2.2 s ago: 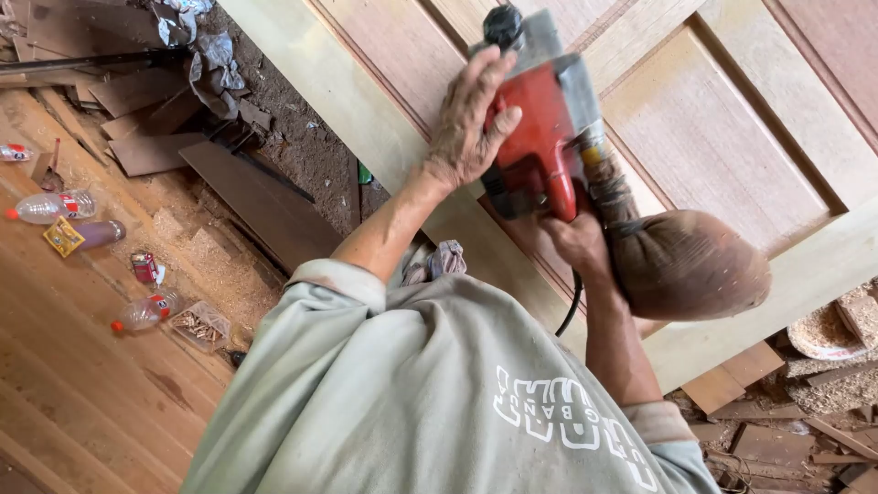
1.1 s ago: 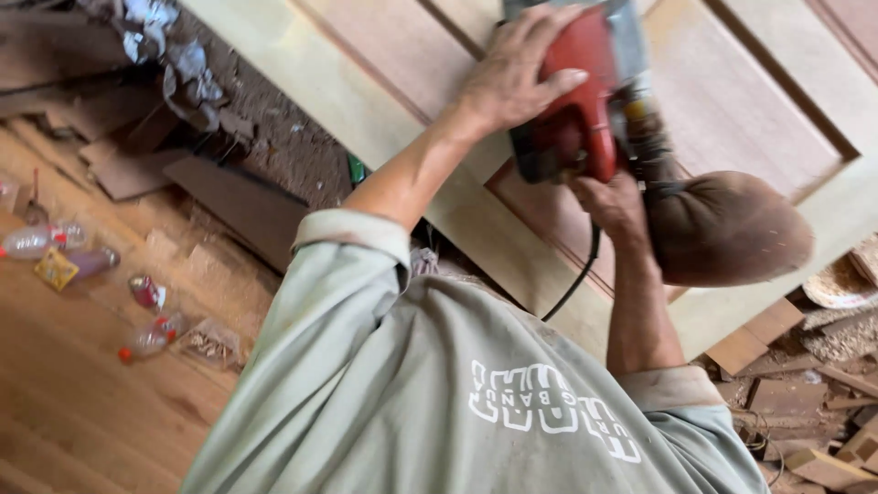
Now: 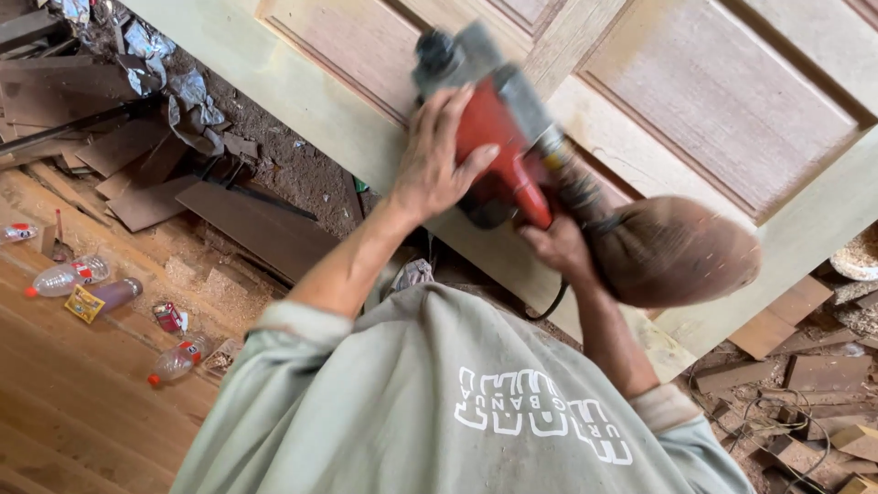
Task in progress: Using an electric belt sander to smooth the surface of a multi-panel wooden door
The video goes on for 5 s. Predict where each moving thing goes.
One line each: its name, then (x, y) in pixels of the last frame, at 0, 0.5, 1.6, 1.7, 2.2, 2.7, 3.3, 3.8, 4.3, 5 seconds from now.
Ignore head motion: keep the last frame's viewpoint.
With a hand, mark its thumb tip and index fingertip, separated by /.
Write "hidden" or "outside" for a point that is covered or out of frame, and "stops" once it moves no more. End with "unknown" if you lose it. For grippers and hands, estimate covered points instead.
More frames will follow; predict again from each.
red electric belt sander with dust bag: (491, 132) (568, 75) (559, 47) (532, 60) (533, 48) (571, 63) (427, 193) (478, 154) (433, 201) (546, 59)
left hand: (494, 152)/(471, 90) (568, 84)/(553, 18) (562, 36)/outside (534, 62)/outside (536, 53)/outside (562, 64)/(538, 5) (435, 214)/(406, 158) (479, 176)/(453, 114) (442, 224)/(410, 165) (550, 69)/outside
right hand: (515, 229)/(527, 192) (551, 180)/(562, 173) (540, 148)/(551, 128) (523, 171)/(534, 145) (523, 158)/(537, 125) (555, 162)/(562, 144) (465, 283)/(472, 237) (504, 261)/(517, 223) (465, 289)/(472, 245) (548, 168)/(557, 136)

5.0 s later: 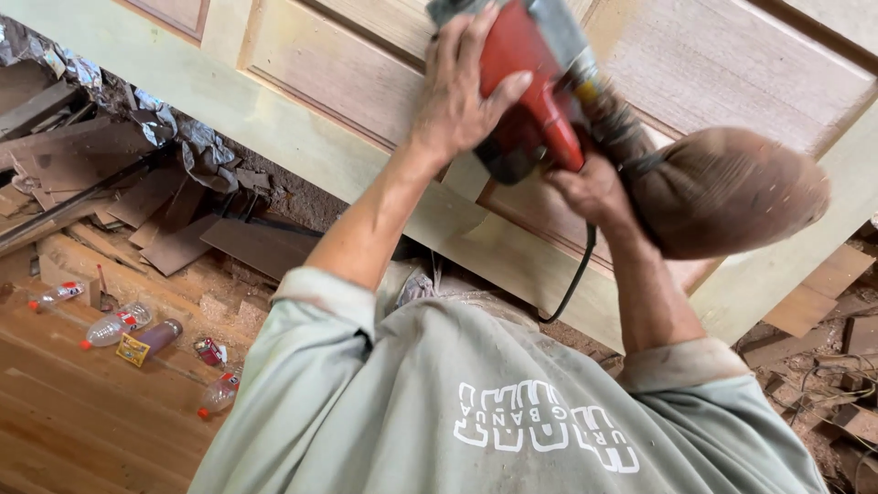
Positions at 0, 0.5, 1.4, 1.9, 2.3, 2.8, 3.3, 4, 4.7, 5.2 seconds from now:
red electric belt sander with dust bag: (521, 66) (554, 44) outside outside (561, 0) (506, 80) outside outside outside outside
left hand: (525, 78)/(494, 7) (547, 20)/(521, 1) (453, 34)/(416, 29) (459, 58)/(423, 42) (421, 67)/(410, 43) (491, 114)/(463, 63) (511, 50)/(474, 23) (521, 41)/(475, 24) (512, 41)/(472, 24) (513, 42)/(472, 23)
right hand: (541, 171)/(547, 137) (562, 134)/(560, 118) (613, 50)/(616, 42) outside (586, 111)/(589, 90) (534, 188)/(540, 143) (632, 6)/outside outside outside outside

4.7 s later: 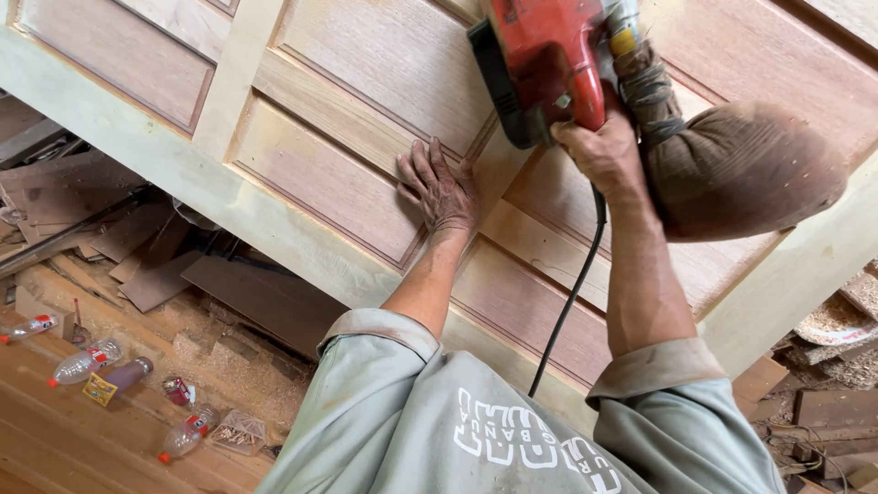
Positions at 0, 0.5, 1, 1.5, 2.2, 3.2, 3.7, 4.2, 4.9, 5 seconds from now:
red electric belt sander with dust bag: (549, 38) (589, 46) (568, 86) (462, 198) (512, 112) (793, 161) outside (794, 145) outside outside
left hand: (466, 160)/(433, 141) (466, 162)/(433, 140) (437, 171)/(418, 142) (454, 239)/(423, 193) (458, 140)/(441, 97) (524, 108)/(499, 62) (578, 83)/(555, 30) (461, 95)/(426, 62) (348, 118)/(301, 95) (346, 118)/(302, 94)
right hand: (559, 128)/(558, 120) (589, 120)/(600, 87) (570, 179)/(576, 172) (495, 283)/(502, 242) (525, 218)/(537, 190) (703, 240)/(725, 239) (773, 285)/(823, 272) (694, 229)/(740, 202) (507, 113)/(524, 92) (474, 96)/(491, 74)

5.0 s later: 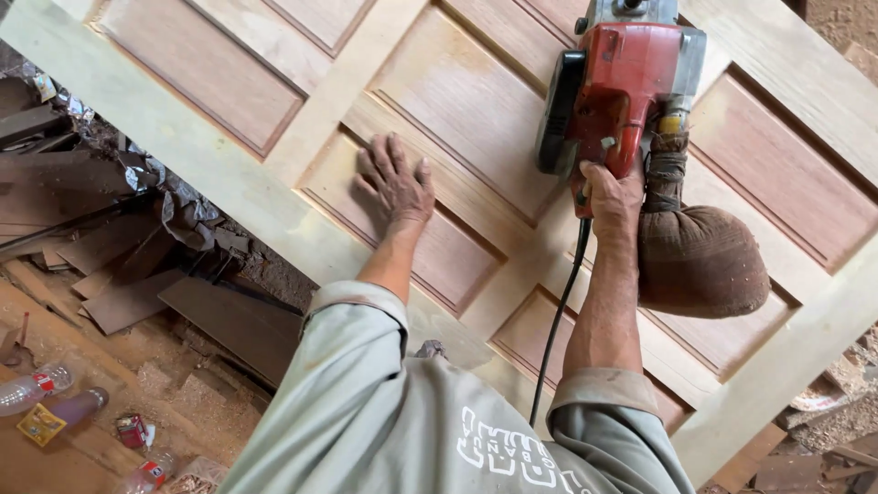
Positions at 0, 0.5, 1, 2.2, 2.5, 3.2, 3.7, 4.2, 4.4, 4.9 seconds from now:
red electric belt sander with dust bag: (628, 71) outside outside (869, 274) outside (715, 172) (595, 214) (502, 322) (466, 341) (502, 301)
right hand: (581, 163)/(600, 147) (466, 58)/(476, 43) (461, 80)/(477, 64) (772, 295)/(802, 298) (795, 311)/(837, 306) (672, 220)/(692, 200) (576, 282)/(586, 258) (497, 400)/(512, 380) (469, 420)/(483, 399) (485, 368)/(501, 345)

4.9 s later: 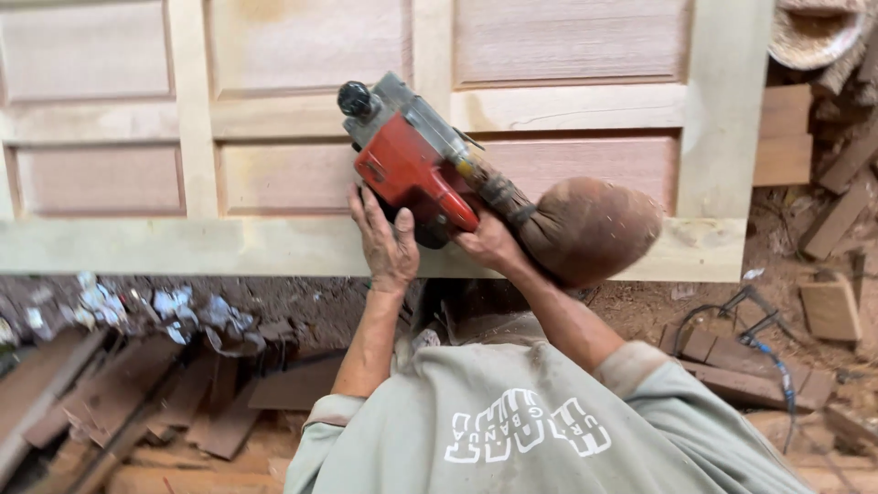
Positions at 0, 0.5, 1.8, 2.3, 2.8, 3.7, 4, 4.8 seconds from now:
red electric belt sander with dust bag: (406, 162) (523, 104) (707, 253) (519, 245) (535, 252) (765, 186) (773, 155) (802, 11)
left hand: (405, 213)/(366, 185) (462, 169)/(444, 135) (423, 228)/(402, 200) (421, 227)/(406, 197) (411, 233)/(392, 206) (559, 215)/(515, 216) (558, 214)/(513, 218) (558, 223)/(516, 220)
right hand: (451, 234)/(454, 208) (539, 190)/(545, 165) (642, 307)/(667, 301) (499, 320)/(524, 306) (536, 332)/(548, 311) (790, 266)/(789, 250) (801, 231)/(797, 208) (837, 91)/(845, 81)

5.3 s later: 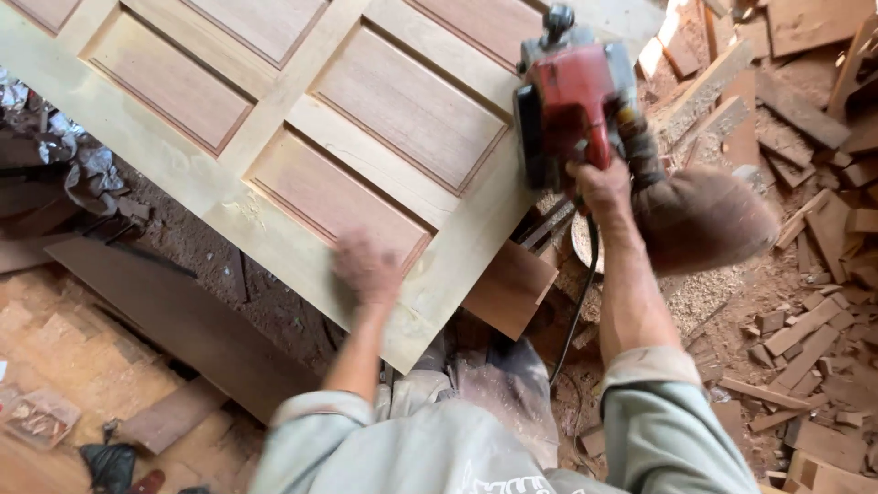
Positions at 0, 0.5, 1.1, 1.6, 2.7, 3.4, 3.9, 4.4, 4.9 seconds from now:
red electric belt sander with dust bag: (573, 91) (643, 16) (587, 69) (475, 206) (486, 205) (621, 19) (616, 44) (490, 169) (390, 320)
left hand: (396, 254)/(365, 228) (479, 229)/(443, 212) (476, 220)/(438, 205) (413, 322)/(387, 311) (466, 245)/(429, 225) (484, 209)/(445, 202) (479, 210)/(440, 203) (441, 278)/(412, 262) (399, 351)/(347, 344)
right hand: (568, 164)/(580, 160) (638, 70)/(650, 54) (610, 117)/(611, 106) (512, 270)/(521, 268) (530, 272)/(526, 256) (623, 71)/(628, 55) (618, 111)/(620, 99) (524, 237)/(535, 240) (454, 369)/(445, 333)

